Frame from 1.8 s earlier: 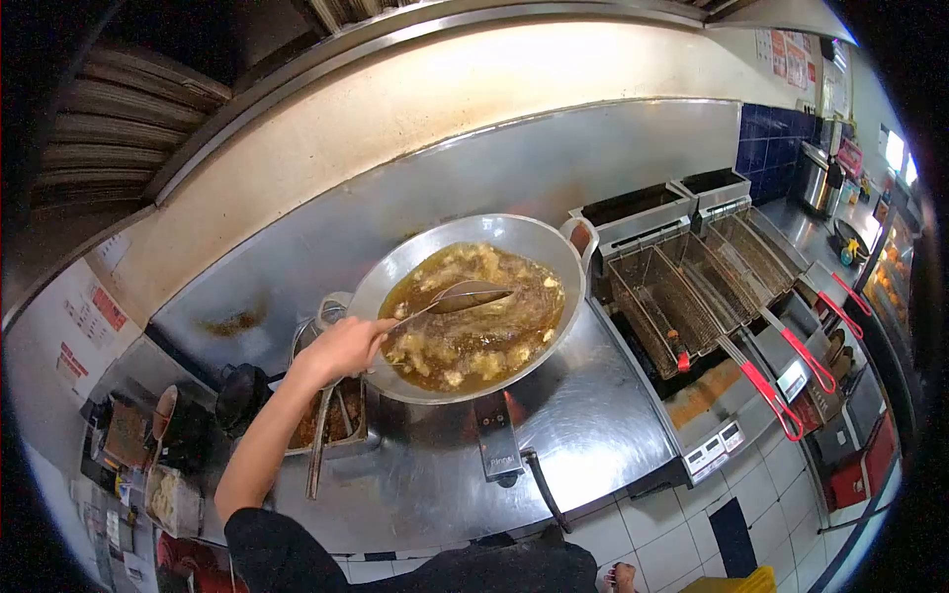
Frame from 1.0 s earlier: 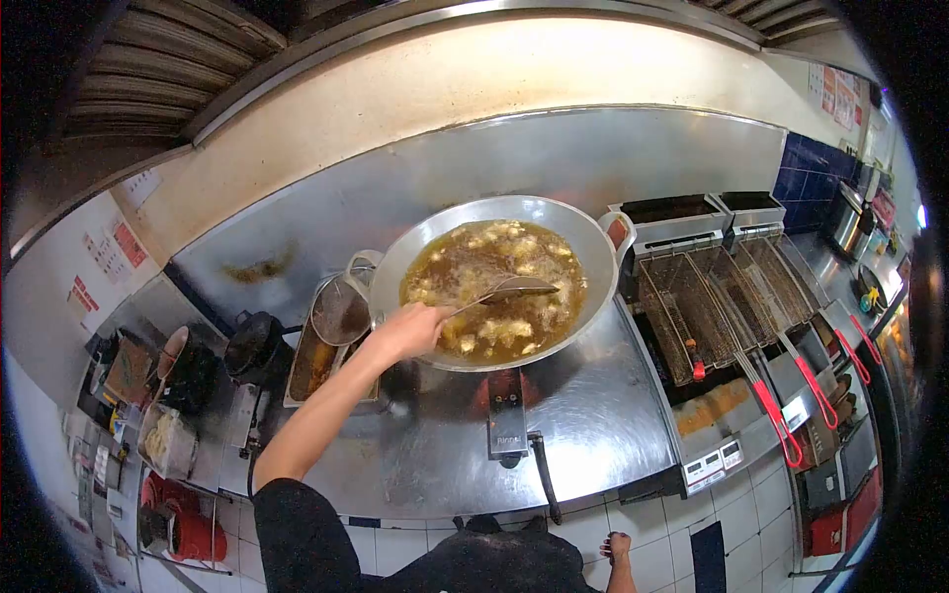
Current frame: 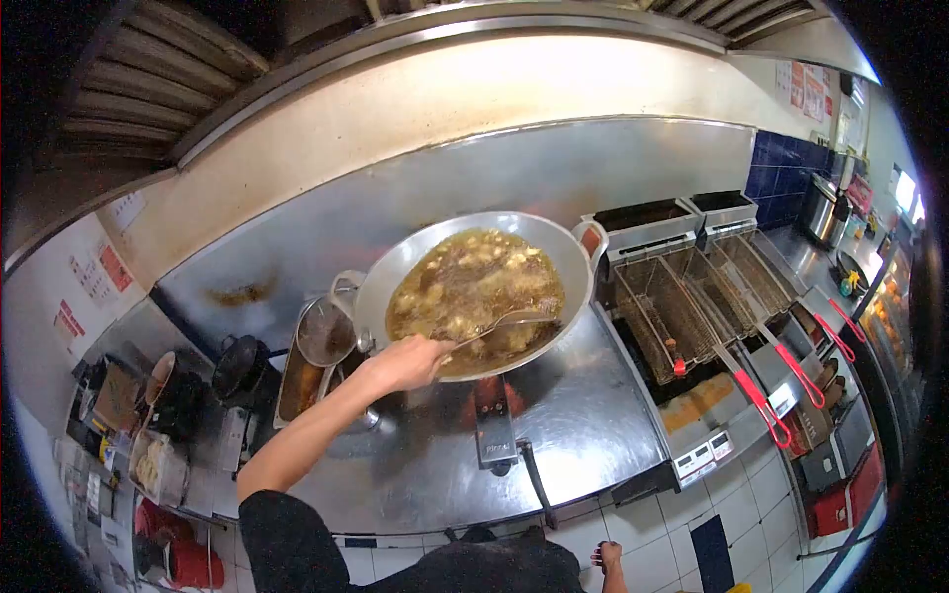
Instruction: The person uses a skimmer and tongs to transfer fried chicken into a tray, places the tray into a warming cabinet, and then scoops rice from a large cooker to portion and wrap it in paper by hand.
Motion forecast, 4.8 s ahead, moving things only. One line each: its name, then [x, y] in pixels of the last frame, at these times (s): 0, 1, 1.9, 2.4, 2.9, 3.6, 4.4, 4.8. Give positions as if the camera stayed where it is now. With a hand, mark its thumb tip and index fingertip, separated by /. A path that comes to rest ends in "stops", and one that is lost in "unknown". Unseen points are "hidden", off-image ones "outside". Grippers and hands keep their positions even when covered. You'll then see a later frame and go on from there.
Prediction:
long-handled metal skimmer: [501, 322] [342, 309] [307, 357] [324, 336] [324, 336] [324, 336] hidden hidden
metal tongs: [598, 556] [581, 547] [516, 585] [537, 581] outside [264, 591] hidden hidden
left hand: [439, 356]/[451, 344] [275, 375]/[286, 356] [293, 398]/[294, 392] [265, 364]/[274, 367] unknown
right hand: [602, 543]/[599, 544] [578, 532]/[576, 534] [507, 586]/[507, 590] [531, 572]/[529, 576] unknown

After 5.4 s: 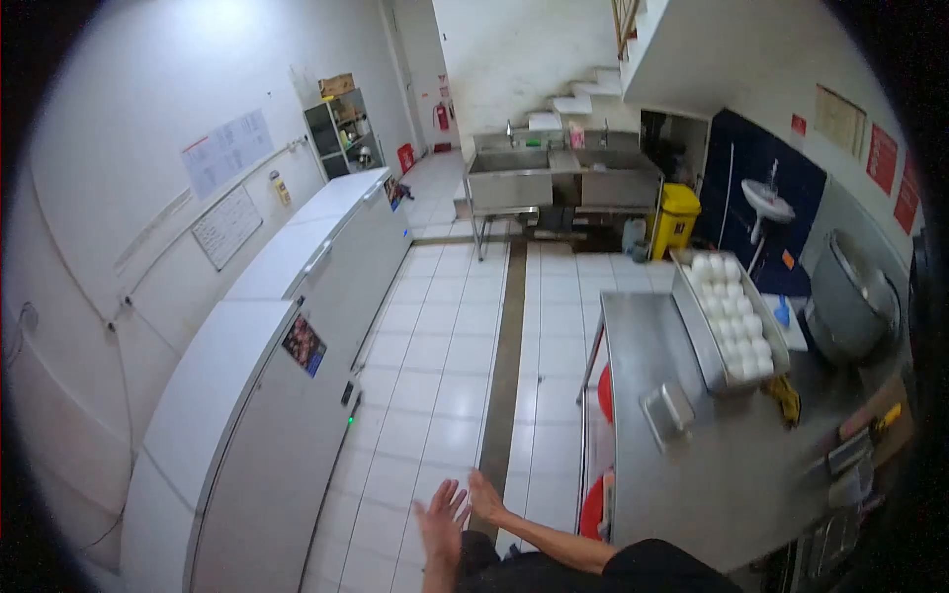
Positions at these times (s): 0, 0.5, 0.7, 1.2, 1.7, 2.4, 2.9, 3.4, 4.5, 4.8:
yellow and black cloth: [783, 397] [783, 397] [783, 397] [783, 397] [783, 397] [783, 397] [783, 397] [789, 396] [766, 343] [766, 380]
left hand: [419, 501]/[452, 489] [488, 314]/[487, 322] [467, 316]/[464, 327] [529, 261]/[530, 271] [640, 208]/[640, 215] [700, 250]/[697, 255] [764, 270]/[761, 274] [785, 279]/[789, 285] [779, 265]/[777, 273] [787, 305]/[784, 311]
right hand: [471, 481]/[464, 473] [503, 309]/[497, 316] [556, 306]/[561, 317] [607, 221]/[609, 231] [624, 301]/[614, 312] [752, 268]/[751, 275] [802, 329]/[800, 338] [800, 373]/[792, 379] [793, 287]/[792, 300] [784, 301]/[784, 308]

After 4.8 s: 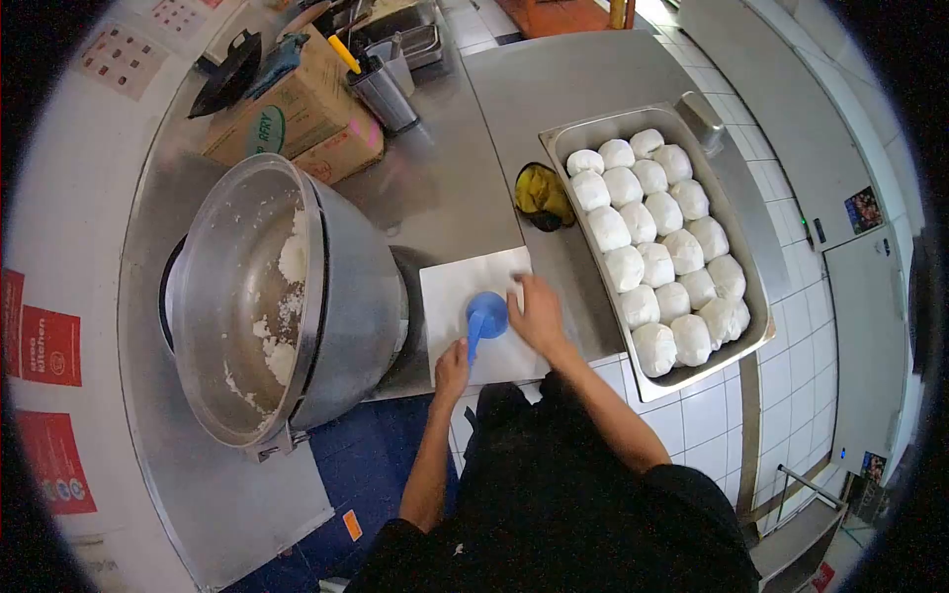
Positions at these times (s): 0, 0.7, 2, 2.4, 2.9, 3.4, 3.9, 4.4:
blue plastic rice scoop: [483, 320] [491, 322] [312, 311] stops
white paper wrapper with rice portion: [480, 316] [480, 316] [484, 323] [485, 328] [486, 339] [478, 329] [482, 330] [488, 324]
left hand: [461, 339]/[462, 342] [480, 341]/[478, 363] [443, 314]/[451, 296] [458, 343]/[461, 336] [465, 343]/[459, 346] [457, 324]/[450, 292] [461, 314]/[461, 310] [464, 321]/[462, 319]
right hand: [510, 297]/[518, 276] [539, 345]/[544, 342] [518, 317]/[514, 316] [511, 316]/[503, 303] [470, 339]/[466, 317] [488, 346]/[496, 338] [502, 305]/[506, 308] [510, 314]/[511, 311]

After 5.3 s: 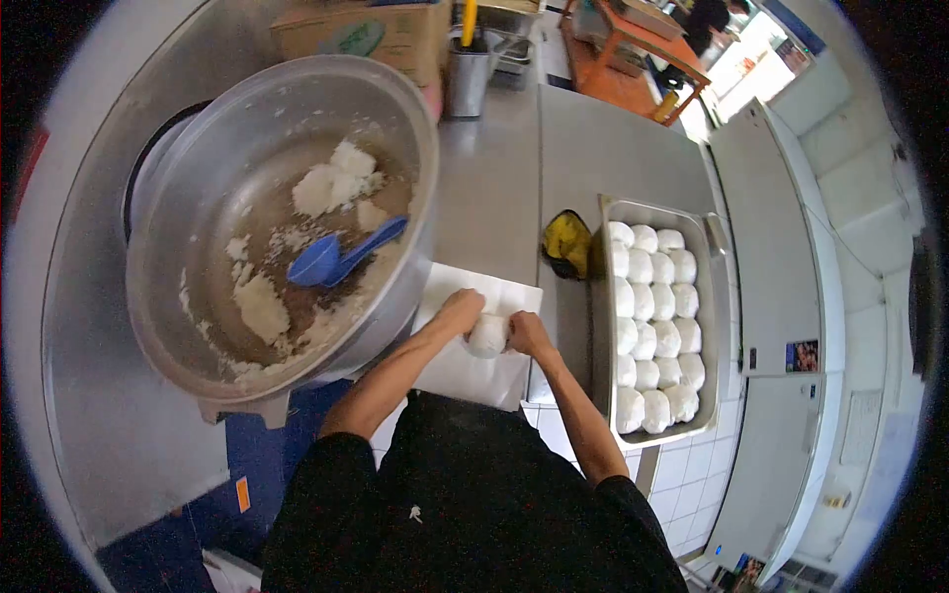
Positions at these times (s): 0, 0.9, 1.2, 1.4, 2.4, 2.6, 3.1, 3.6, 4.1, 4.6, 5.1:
blue plastic rice scoop: [335, 258] hidden hidden hidden [370, 235] [294, 219] [268, 193] [264, 190] [282, 216] [369, 201] [327, 319]
white paper wrapper with rice portion: [488, 335] [536, 319] [632, 357] [645, 359] [635, 360] stops
left hand: [468, 323]/[468, 314] [538, 331]/[533, 315] [626, 368]/[623, 344] [640, 400]/[633, 361] [350, 268]/[355, 245] [319, 246]/[318, 227] [252, 190]/[244, 175] [272, 179]/[298, 156] [273, 222]/[291, 197] [368, 180]/[371, 180] [341, 290]/[349, 301]
right hand: [504, 347]/[514, 331] [546, 332]/[555, 319] [657, 354]/[657, 349] [658, 350]/[656, 351] [635, 343]/[650, 341] [569, 330]/[575, 324] [535, 313]/[536, 310] [500, 273]/[498, 270] [372, 325]/[380, 303] [361, 319]/[367, 307] [364, 319]/[363, 291]

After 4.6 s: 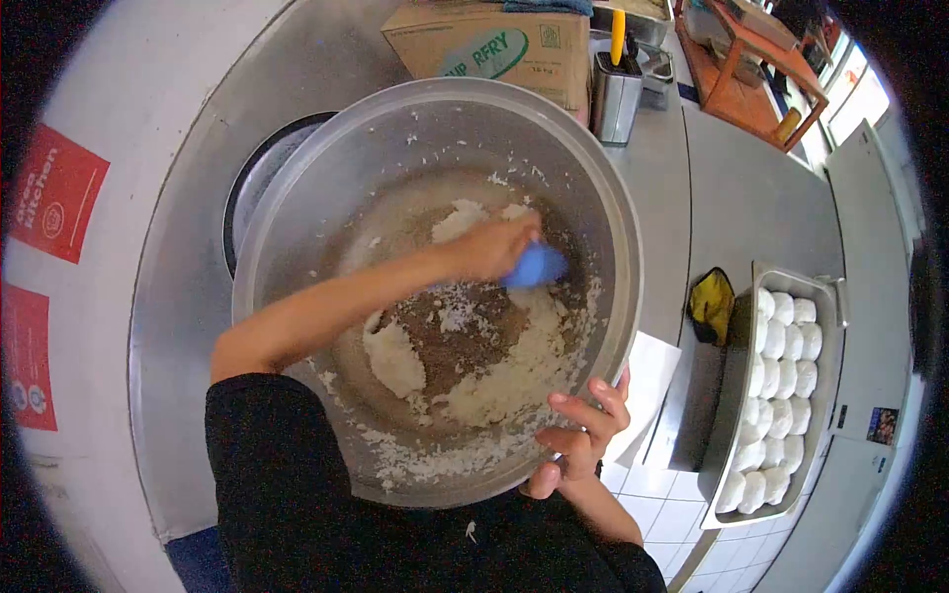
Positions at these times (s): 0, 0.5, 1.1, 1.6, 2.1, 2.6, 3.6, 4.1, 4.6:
blue plastic rice scoop: [529, 265] [476, 393] [475, 371] [353, 339] [558, 394] [587, 380] [602, 389] [516, 341] [453, 293]
white paper wrapper with rice portion: [647, 385] [647, 385] [647, 385] [647, 385] [647, 385] [647, 385] [647, 385] [647, 385] [628, 407]
left hand: [528, 239]/[530, 235] [493, 367]/[497, 371] [494, 341]/[498, 374] [432, 426]/[485, 466] [580, 403]/[591, 410] [615, 424]/[611, 392] [616, 417]/[615, 395] [615, 534]/[608, 497] [616, 470]/[625, 444]
right hand: [543, 469]/[543, 438] [545, 464]/[543, 425] [545, 469]/[583, 412] [601, 453]/[606, 440] [616, 472]/[620, 458] [619, 389]/[617, 379] [643, 445]/[652, 433] [633, 474]/[634, 461] [650, 455]/[651, 451]

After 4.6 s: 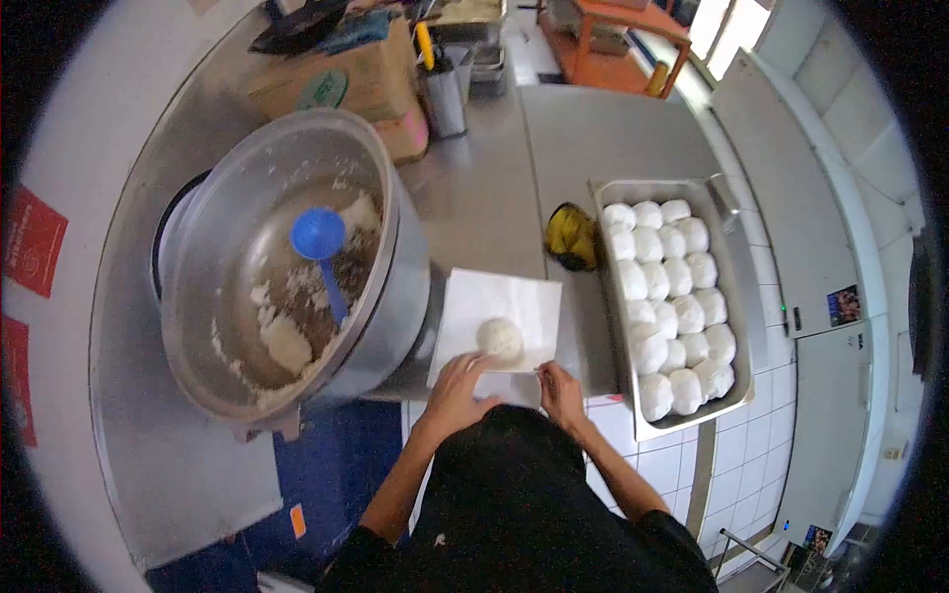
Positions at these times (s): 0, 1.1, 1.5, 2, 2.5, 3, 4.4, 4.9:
left hand: [495, 391]/[491, 362] [486, 363]/[481, 362] [484, 338]/[480, 320] [470, 345]/[466, 340] [474, 324]/[470, 321] [493, 336]/[484, 315] [460, 346]/[464, 340] [464, 349]/[470, 339]
right hand: [542, 380]/[542, 375] [496, 377]/[499, 375] [517, 346]/[524, 346] [533, 348]/[528, 325] [521, 323]/[530, 329] [527, 338]/[525, 347] [524, 356]/[521, 352] [521, 357]/[520, 349]

